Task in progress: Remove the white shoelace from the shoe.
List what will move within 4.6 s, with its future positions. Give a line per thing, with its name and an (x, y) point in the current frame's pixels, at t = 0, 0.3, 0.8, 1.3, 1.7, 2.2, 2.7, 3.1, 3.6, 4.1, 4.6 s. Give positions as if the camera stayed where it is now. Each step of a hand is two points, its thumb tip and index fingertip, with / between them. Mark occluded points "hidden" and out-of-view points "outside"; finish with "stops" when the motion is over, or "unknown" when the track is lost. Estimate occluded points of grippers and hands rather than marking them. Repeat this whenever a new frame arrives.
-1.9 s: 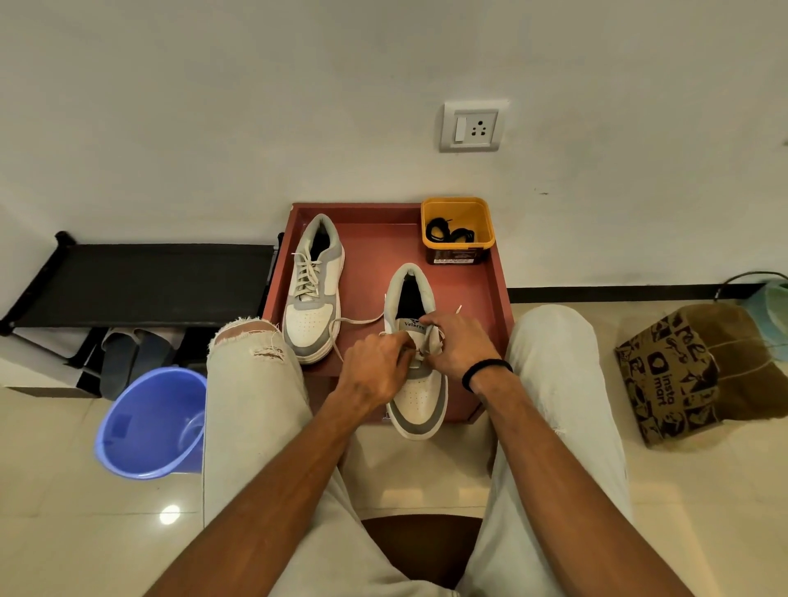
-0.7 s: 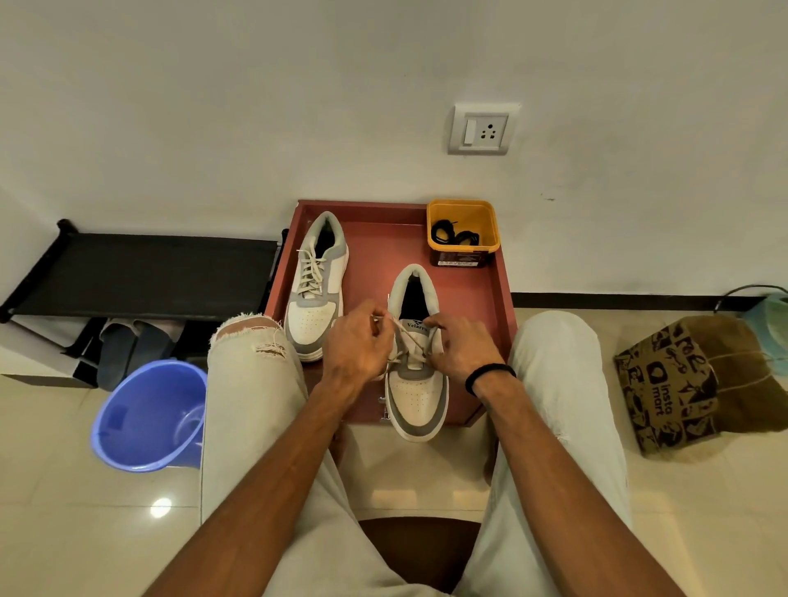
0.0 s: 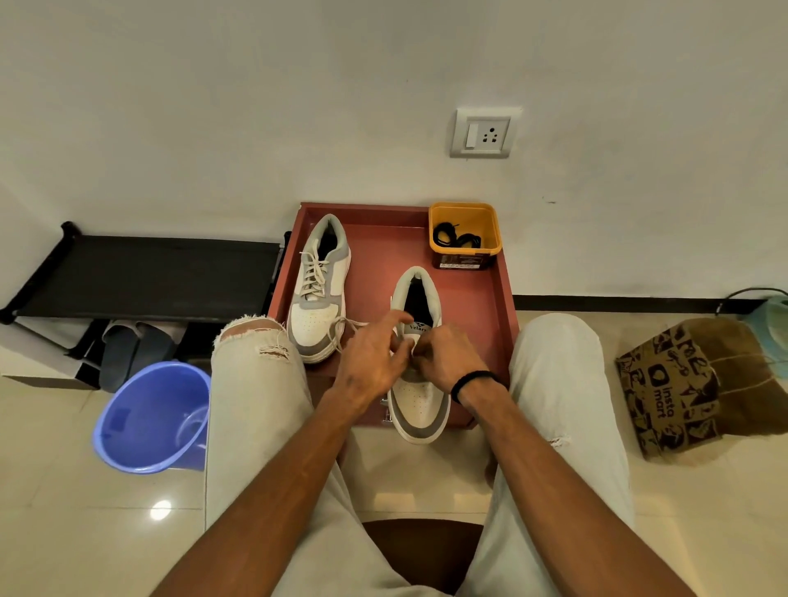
white shoelace: (408, 338) (407, 341) (407, 349) (419, 341) (410, 342) (418, 343) (421, 346) (412, 352) (421, 330) (413, 350) (424, 336)
left hand: (412, 338)/(411, 316) (405, 345)/(406, 340) (398, 349)/(404, 341) (401, 350)/(405, 342) stops
right hand: (416, 361)/(416, 360) (418, 353)/(425, 355) (412, 355)/(411, 347) (451, 320)/(444, 327) (421, 333)/(422, 335) (442, 336)/(437, 337) (437, 312)/(442, 316) (420, 360)/(420, 352) (443, 302)/(442, 303) (423, 355)/(421, 353) (438, 315)/(438, 315)

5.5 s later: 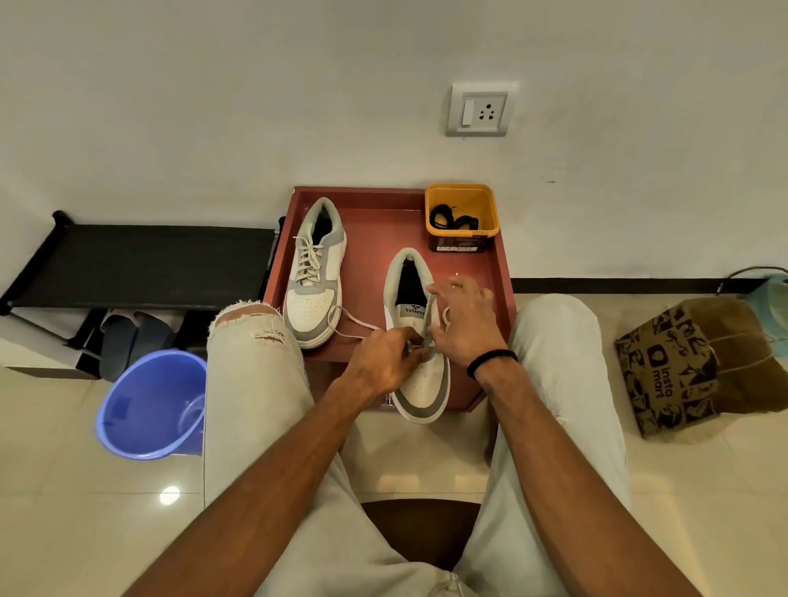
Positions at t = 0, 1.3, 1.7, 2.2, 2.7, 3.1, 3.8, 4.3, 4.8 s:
white shoelace: (417, 346) (414, 333) (412, 331) (404, 323) (395, 321) (395, 320) (381, 311) (397, 331) (406, 325)
left hand: (432, 348)/(421, 340) (418, 328)/(416, 311) (403, 316)/(398, 315) (417, 337)/(416, 324) (377, 293)/(373, 295) (415, 337)/(413, 326) (345, 279)/(346, 281) (388, 301)/(379, 274) (408, 319)/(405, 315)
right hand: (432, 330)/(430, 288) (427, 350)/(419, 316) (427, 346)/(418, 315) (432, 343)/(419, 315) (431, 344)/(420, 313) (432, 346)/(420, 315) (429, 341)/(422, 312) (415, 343)/(416, 327) (418, 343)/(418, 328)

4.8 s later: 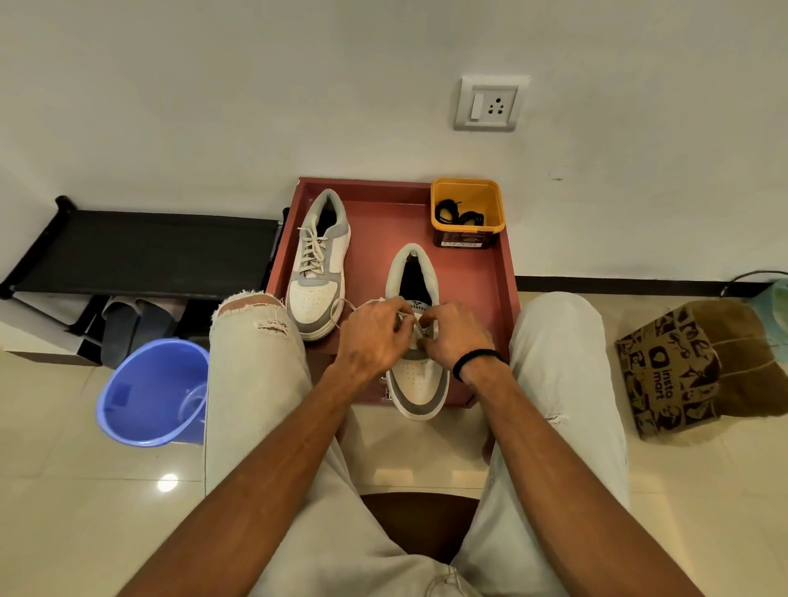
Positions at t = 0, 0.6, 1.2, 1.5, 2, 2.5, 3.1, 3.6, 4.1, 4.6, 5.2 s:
white shoelace: (409, 320) (402, 326) (420, 310) (419, 315) (414, 324) (430, 320) (421, 321) (434, 307) (424, 337) (440, 322) (448, 298)
left hand: (411, 314)/(408, 310) (401, 310)/(400, 289) (399, 317)/(401, 305) (400, 316)/(402, 306) (412, 343)/(405, 304) (412, 343)/(407, 306) (410, 345)/(406, 306) (412, 344)/(407, 306) (409, 345)/(406, 308) (410, 343)/(405, 305) (424, 351)/(414, 340)
right hand: (421, 338)/(421, 323) (408, 338)/(406, 335) (436, 274)/(435, 278) (415, 304)/(414, 304) (423, 322)/(420, 321) (444, 278)/(440, 278) (421, 318)/(419, 318) (437, 287)/(432, 285) (421, 346)/(418, 340) (429, 327)/(439, 325) (441, 291)/(443, 296)

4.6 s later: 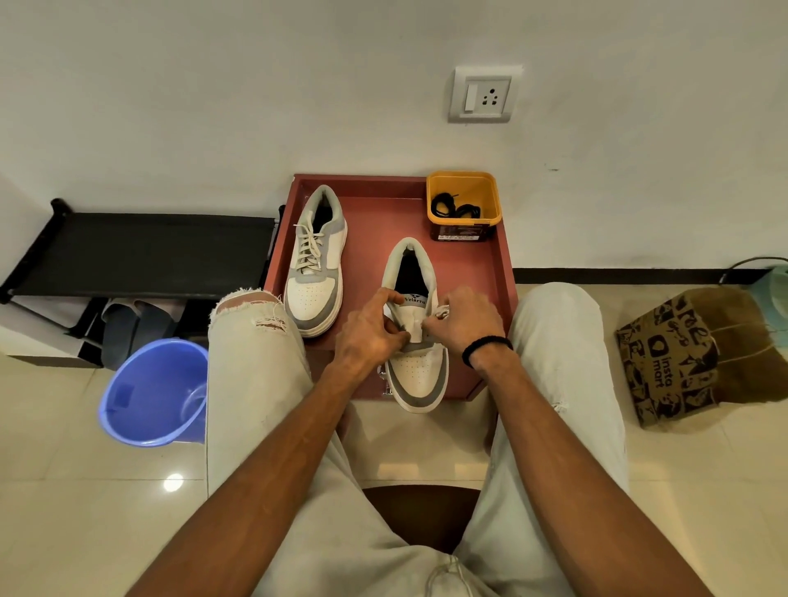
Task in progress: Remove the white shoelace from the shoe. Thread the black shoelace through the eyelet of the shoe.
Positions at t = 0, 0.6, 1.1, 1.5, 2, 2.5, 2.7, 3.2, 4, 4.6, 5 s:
white shoelace: (440, 315) (447, 291) (454, 287) (447, 306) (430, 309) (415, 312) (414, 310) (443, 286) (407, 312) (151, 280) (121, 361)
left hand: (409, 337)/(404, 299) (424, 345)/(414, 334) (429, 351)/(421, 336) (398, 366)/(388, 351) (402, 332)/(400, 327) (400, 297)/(396, 295) (397, 295)/(395, 283) (407, 305)/(411, 316) (393, 290)/(404, 292) (154, 285)/(160, 280) (102, 360)/(96, 362)
right hand: (428, 321)/(438, 318) (440, 285)/(441, 289) (446, 272)/(448, 274) (440, 289)/(445, 290) (424, 301)/(428, 297) (406, 315)/(405, 304) (408, 311)/(405, 307) (440, 277)/(437, 277) (404, 289)/(402, 309) (164, 281)/(164, 277) (122, 352)/(115, 340)

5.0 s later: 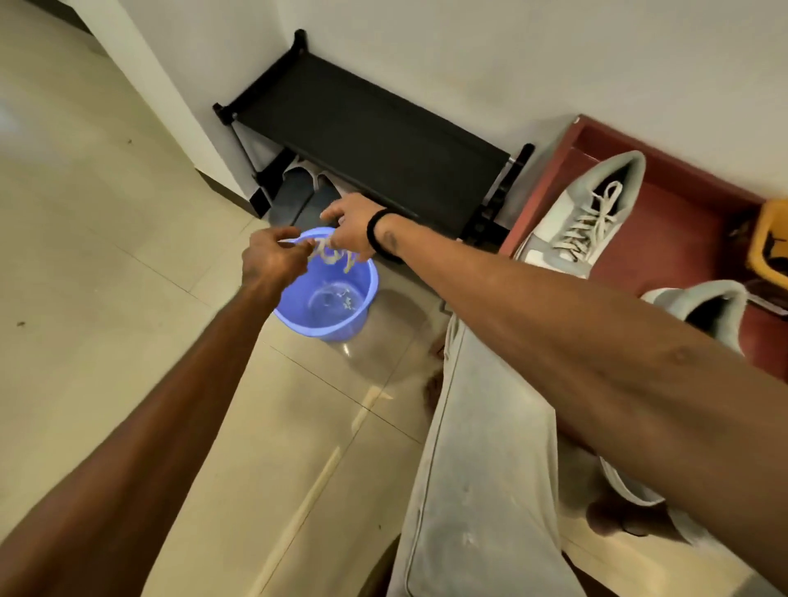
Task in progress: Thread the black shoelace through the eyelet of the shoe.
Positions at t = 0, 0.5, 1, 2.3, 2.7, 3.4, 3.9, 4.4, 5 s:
white and grey sneaker: (671, 382) (671, 382) (671, 382) (680, 352) (692, 329) stops
white shoelace: (331, 252) (345, 312) hidden hidden hidden hidden hidden hidden hidden
black shoelace: (786, 269) (786, 269) hidden outside outside (759, 356) (786, 325) (770, 353) (784, 359)
left hand: (313, 240)/(301, 236) (390, 190)/(392, 186) outside (686, 258)/(666, 248) outside outside outside outside outside
right hand: (335, 243)/(327, 223) (408, 206)/(400, 200) outside/(764, 239) outside outside outside outside outside outside

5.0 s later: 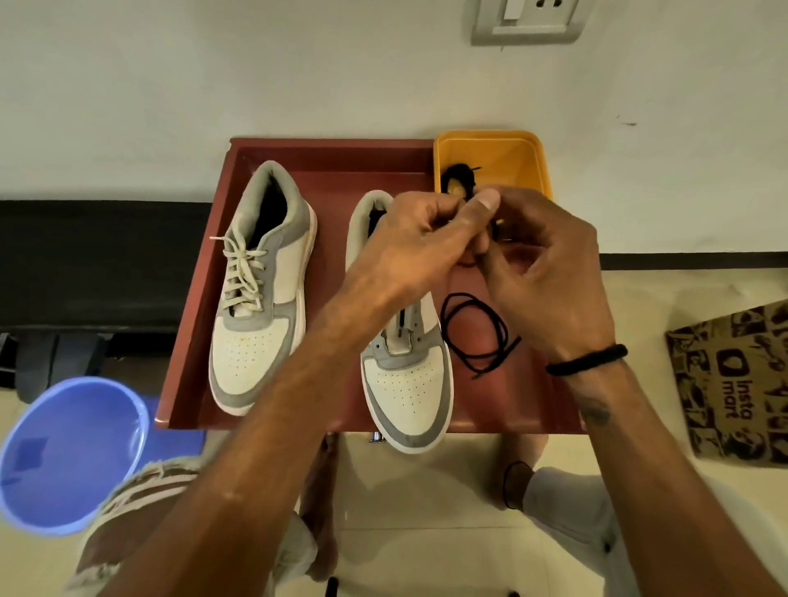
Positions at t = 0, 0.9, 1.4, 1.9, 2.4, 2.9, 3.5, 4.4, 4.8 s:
black shoelace: (474, 320) (472, 322) (475, 323) (488, 281) (486, 283) (483, 279) (488, 277) (446, 338) (449, 339)
left hand: (486, 198)/(477, 251) (456, 233)/(453, 226) (445, 237)/(467, 223) (401, 311)/(401, 320) (404, 334)/(389, 314) (409, 336)/(399, 313) (414, 335)/(396, 314) (397, 266)/(401, 278) (395, 258)/(374, 289)
right hand: (476, 224)/(475, 198) (469, 245)/(459, 226) (463, 245)/(463, 234) (440, 331)/(439, 336) (433, 335)/(432, 340) (424, 338)/(422, 341) (404, 355)/(411, 305) (415, 271)/(410, 264) (415, 284)/(412, 278)

